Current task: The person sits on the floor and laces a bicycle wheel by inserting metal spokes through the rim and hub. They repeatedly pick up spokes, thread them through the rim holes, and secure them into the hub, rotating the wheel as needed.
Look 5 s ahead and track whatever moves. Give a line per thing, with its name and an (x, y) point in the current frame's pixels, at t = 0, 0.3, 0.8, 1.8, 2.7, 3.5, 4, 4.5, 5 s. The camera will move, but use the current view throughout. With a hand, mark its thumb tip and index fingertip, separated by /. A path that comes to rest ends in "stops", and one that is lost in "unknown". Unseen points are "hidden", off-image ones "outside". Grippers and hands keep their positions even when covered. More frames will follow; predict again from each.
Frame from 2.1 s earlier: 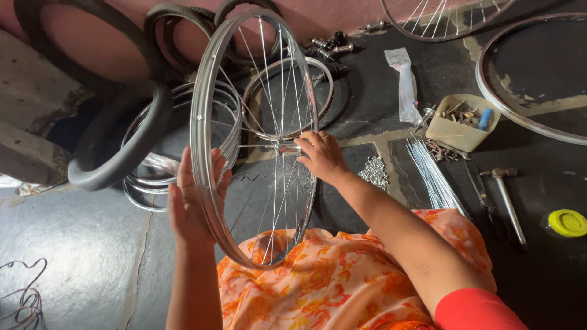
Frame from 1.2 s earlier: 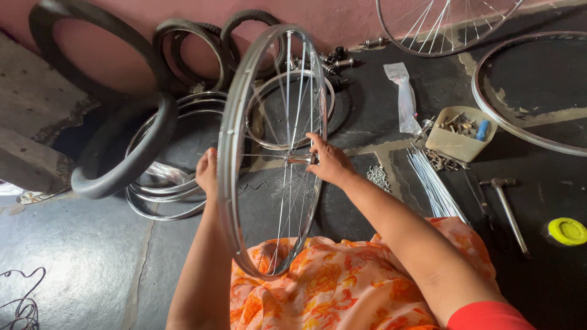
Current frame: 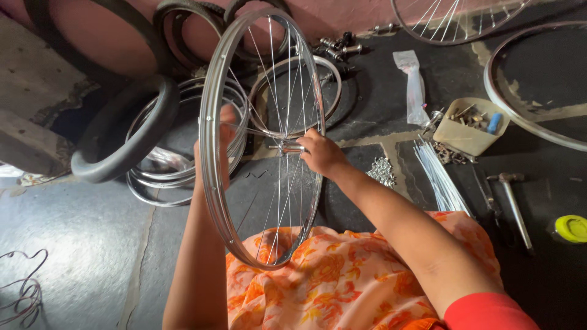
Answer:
partly laced silver bicycle wheel: (276, 144) (268, 145) (271, 141) (278, 135) (291, 128) (320, 143) (319, 140) (315, 144) (314, 145)
thin metal spoke: (253, 132) (248, 156) (252, 170) (267, 168) hidden hidden hidden hidden hidden
small silver spoke nipple: hidden hidden hidden (375, 191) (370, 205) (373, 248) (372, 249) (374, 259) (409, 199)
left hand: (226, 125)/(229, 114) (216, 164)/(227, 154) (248, 219)/(232, 191) (252, 225)/(254, 199) (297, 188)/(301, 154) (363, 173)/(369, 173) (358, 177)/(363, 174) (360, 189)/(365, 182) (358, 180)/(365, 177)
right hand: (301, 155)/(298, 141) (289, 151)/(291, 145) (305, 146)/(300, 146) (373, 190)/(371, 188) (377, 197)/(374, 195) (376, 246)/(373, 242) (375, 251)/(374, 245) (379, 263)/(378, 255) (412, 207)/(411, 197)

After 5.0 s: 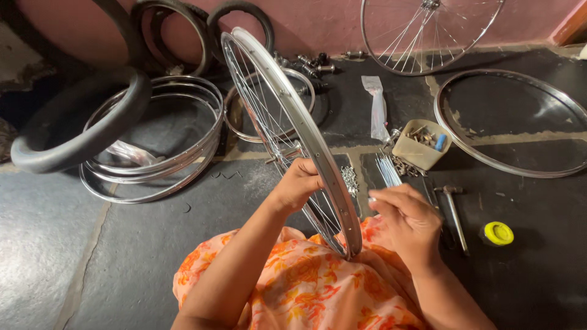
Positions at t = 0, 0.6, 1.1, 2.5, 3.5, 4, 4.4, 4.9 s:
small silver spoke nipple: (372, 199) (332, 179) hidden hidden hidden hidden hidden hidden
left hand: (328, 182)/(335, 179) (327, 179)/(335, 174) (325, 179)/(333, 175) (327, 186)/(335, 185) (326, 184)/(332, 185) (332, 188)/(338, 186) (315, 179)/(319, 173) (305, 162)/(314, 160)
right hand: (374, 207)/(374, 197) (340, 188)/(334, 177) (335, 193)/(331, 183) (349, 239)/(357, 211) (346, 240)/(358, 213) (348, 240)/(359, 213) (347, 240)/(357, 214) (350, 234)/(350, 214)

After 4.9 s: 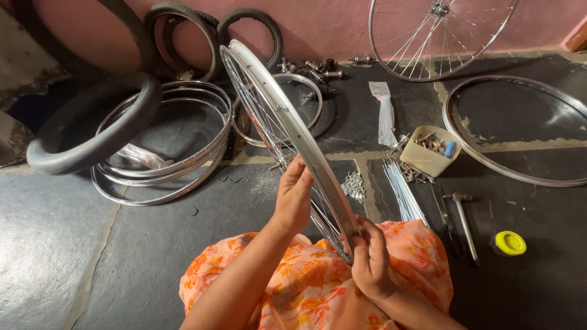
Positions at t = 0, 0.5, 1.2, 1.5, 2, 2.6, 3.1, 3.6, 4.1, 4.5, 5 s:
partly laced silver bicycle wheel: (290, 154) (267, 142) (287, 139) (289, 145) (286, 146) (276, 142) (268, 137) (268, 138) (261, 138) stops
thin metal spoke: hidden hidden hidden hidden hidden (413, 192) (487, 217) (503, 218) (340, 165) (324, 144) (320, 143)
left hand: (314, 168)/(322, 165) (264, 168)/(218, 130) (242, 195)/(229, 181) (233, 210)/(227, 202) (226, 212)/(221, 203) (208, 192)/(203, 178) (199, 191)/(191, 173) (201, 188)/(192, 171) (190, 199)/(185, 171) stops
right hand: (358, 241)/(358, 221) (287, 267)/(282, 256) (307, 231)/(300, 229) (398, 213)/(409, 206) (414, 205)/(412, 208) (416, 193)/(416, 194) (473, 216)/(472, 211) (492, 221)/(496, 219) (368, 192)/(362, 184) (348, 166)/(343, 159) (347, 173)/(342, 164)

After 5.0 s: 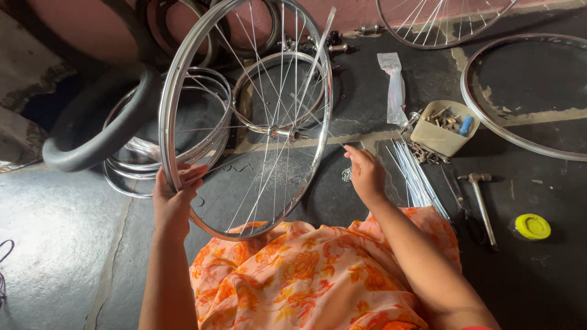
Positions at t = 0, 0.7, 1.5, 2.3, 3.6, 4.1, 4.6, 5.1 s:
partly laced silver bicycle wheel: (260, 126) (261, 126) (264, 127) (270, 127) (294, 134) (290, 135) stops
thin metal spoke: (323, 126) (332, 150) (332, 148) (321, 142) (255, 141) (251, 135) (268, 134) (266, 136)
left hand: (193, 193)/(186, 165) (196, 193)/(188, 167) (197, 195)/(191, 169) (205, 196)/(199, 169) (227, 123)/(238, 127) (215, 105)/(215, 115) (264, 112)/(256, 109) (246, 120)/(257, 125)
right hand: (352, 156)/(347, 146) (372, 166)/(361, 157) (373, 164)/(362, 157) (357, 148)/(349, 145) (311, 150)/(316, 135) (308, 151)/(313, 136) stops

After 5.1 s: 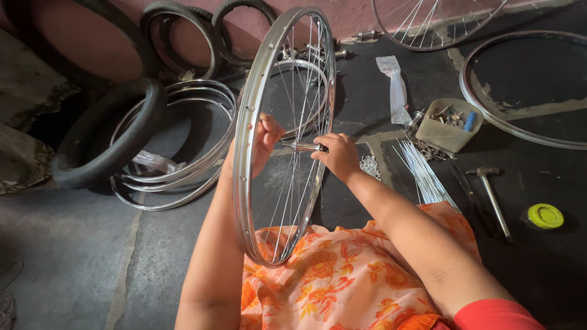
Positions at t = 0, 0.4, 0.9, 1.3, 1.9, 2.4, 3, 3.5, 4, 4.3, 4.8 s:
partly laced silver bicycle wheel: (293, 141) (293, 140) (289, 139) (294, 138) (277, 142) (275, 134) (295, 132) (324, 131) (321, 135) (321, 138) (308, 144)
thin metal spoke: (278, 141) (264, 160) (269, 181) (282, 182) (266, 151) (266, 140) hidden hidden hidden hidden hidden
small silver spoke nipple: hidden hidden hidden hidden hidden hidden (370, 192) (373, 225) (374, 233) (372, 235) (379, 225)
left hand: (258, 126)/(268, 130) (242, 169)/(246, 156) (249, 237)/(233, 203) (275, 246)/(270, 222) (242, 187)/(236, 171) (240, 179)/(240, 155) (286, 170)/(286, 152) (373, 134)/(360, 125) (359, 151)/(368, 148) (353, 146)/(359, 146) (344, 153)/(351, 152)
right hand: (313, 156)/(316, 141) (314, 155)/(315, 142) (314, 153)/(310, 148) (319, 153)/(313, 148) (385, 179)/(381, 172) (378, 189)/(379, 190) (368, 182)/(368, 181) (382, 221)/(377, 220) (383, 233)/(378, 230) (385, 235)/(378, 232) (387, 228)/(384, 225)

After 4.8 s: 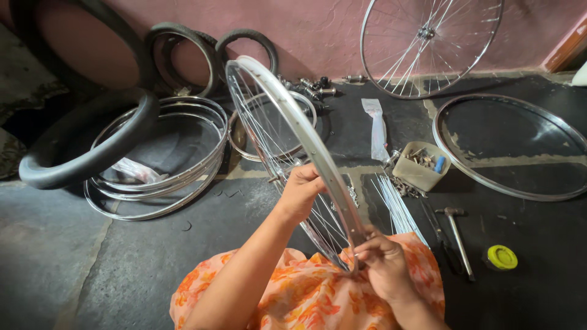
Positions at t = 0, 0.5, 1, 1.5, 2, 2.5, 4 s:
small silver spoke nipple: (355, 252) (354, 189) hidden hidden hidden hidden hidden
right hand: (362, 255)/(359, 253) (361, 195)/(359, 185) (340, 188)/(336, 176) (345, 193)/(338, 182) (343, 189)/(338, 177) (340, 190)/(334, 177) (334, 196)/(331, 184)

